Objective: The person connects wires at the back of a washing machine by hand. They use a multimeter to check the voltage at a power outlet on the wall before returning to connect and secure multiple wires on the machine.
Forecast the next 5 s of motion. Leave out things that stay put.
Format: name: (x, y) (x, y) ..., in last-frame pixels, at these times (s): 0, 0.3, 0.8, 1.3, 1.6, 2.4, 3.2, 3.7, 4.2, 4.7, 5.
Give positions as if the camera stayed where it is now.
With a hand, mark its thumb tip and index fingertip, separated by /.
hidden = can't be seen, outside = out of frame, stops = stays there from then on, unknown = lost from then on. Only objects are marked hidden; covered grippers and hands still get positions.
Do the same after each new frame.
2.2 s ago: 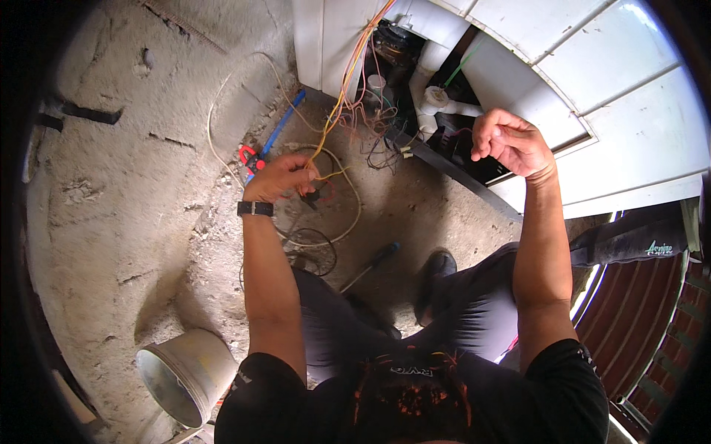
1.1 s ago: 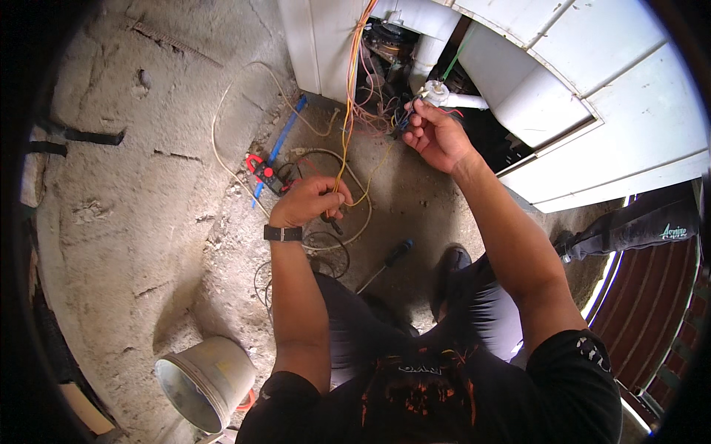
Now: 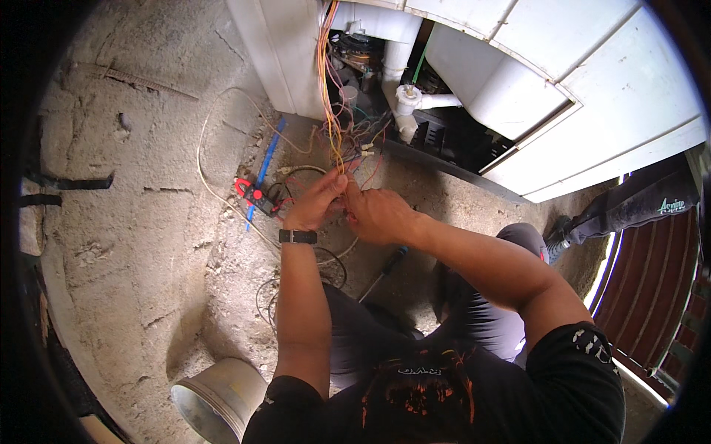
yellow and orange wire bundle: (334, 133) (330, 131) (354, 146) (355, 137) (367, 135) (346, 142) (326, 141) (326, 144) (292, 139) (298, 137) (289, 138)
thin red and black wires: (378, 142) (378, 142) (422, 182) (399, 184) (424, 180) (422, 164) (407, 166) (392, 162) (394, 155) (380, 157) (389, 152)
left hand: (344, 175)/(354, 164) (335, 170)/(349, 163) (368, 203)/(384, 210) (383, 189)/(398, 181) (397, 178)/(400, 163) (376, 196)/(388, 172) (360, 182)/(355, 147) (349, 197)/(367, 156) (276, 196)/(338, 142) (274, 195)/(344, 143) (263, 191)/(330, 139)
right hand: (354, 222)/(356, 177) (381, 256)/(365, 232) (410, 232)/(423, 227) (407, 211)/(409, 203) (417, 201)/(423, 196) (418, 160)/(416, 161) (403, 185)/(395, 177) (383, 173)/(380, 178) (400, 160)/(391, 158) (380, 166)/(385, 171) (390, 161)/(391, 165)

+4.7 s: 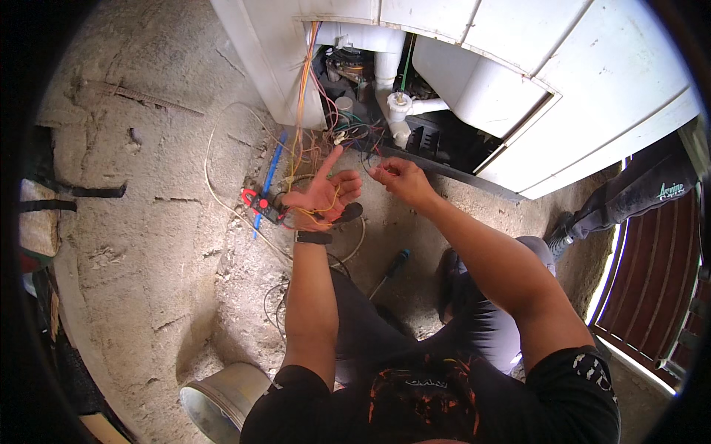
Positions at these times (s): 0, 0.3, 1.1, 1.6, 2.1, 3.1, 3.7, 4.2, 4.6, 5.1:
yellow and orange wire bundle: (297, 147) (289, 148) (301, 155) (308, 162) (313, 155) (319, 152) (320, 146) (325, 149) (324, 144) (324, 142)
thin red and black wires: (375, 162) (384, 157) (391, 150) (371, 170) (397, 164) (400, 155) (399, 151) (397, 154) (389, 152) (371, 161)
left hand: (276, 201)/(341, 151) (267, 198)/(328, 148) (294, 193)/(348, 154) (307, 175)/(358, 151) (323, 168)/(355, 160) (308, 185)/(346, 149) (321, 178)/(348, 147) (350, 179)/(361, 161) (347, 181)/(359, 164) (349, 177)/(336, 158)
right hand: (376, 171)/(382, 175) (386, 166)/(387, 170) (398, 185)/(399, 181) (367, 206)/(360, 181) (372, 189)/(370, 187) (393, 152)/(388, 158) (392, 149)/(386, 156) (384, 160)/(382, 159) (377, 171)/(376, 166) (375, 183)/(377, 175)

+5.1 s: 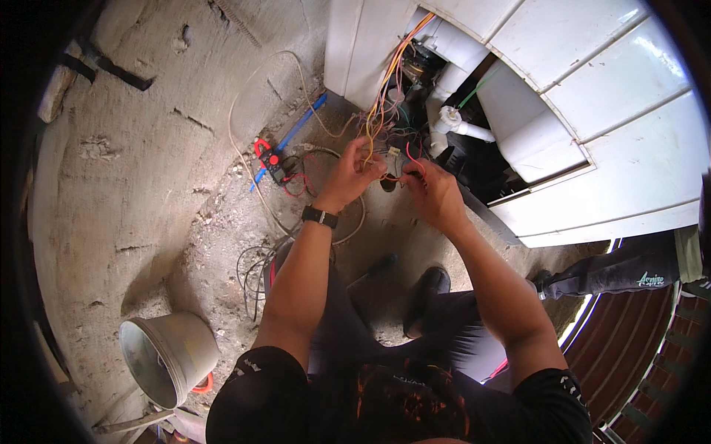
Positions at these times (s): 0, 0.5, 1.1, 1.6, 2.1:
yellow and orange wire bundle: (372, 122) (370, 126) (373, 119) (376, 128) (356, 119)
thin red and black wires: (411, 158) (407, 160) (391, 174) hidden hidden
left hand: (382, 164)/(372, 142) (392, 169)/(393, 165) (368, 156)/(376, 157) (421, 159)/(424, 159) (364, 149)/(371, 145)
right hand: (407, 179)/(411, 172) (390, 183)/(394, 172) (382, 186)/(382, 174) (403, 183)/(401, 168) (396, 190)/(396, 162)

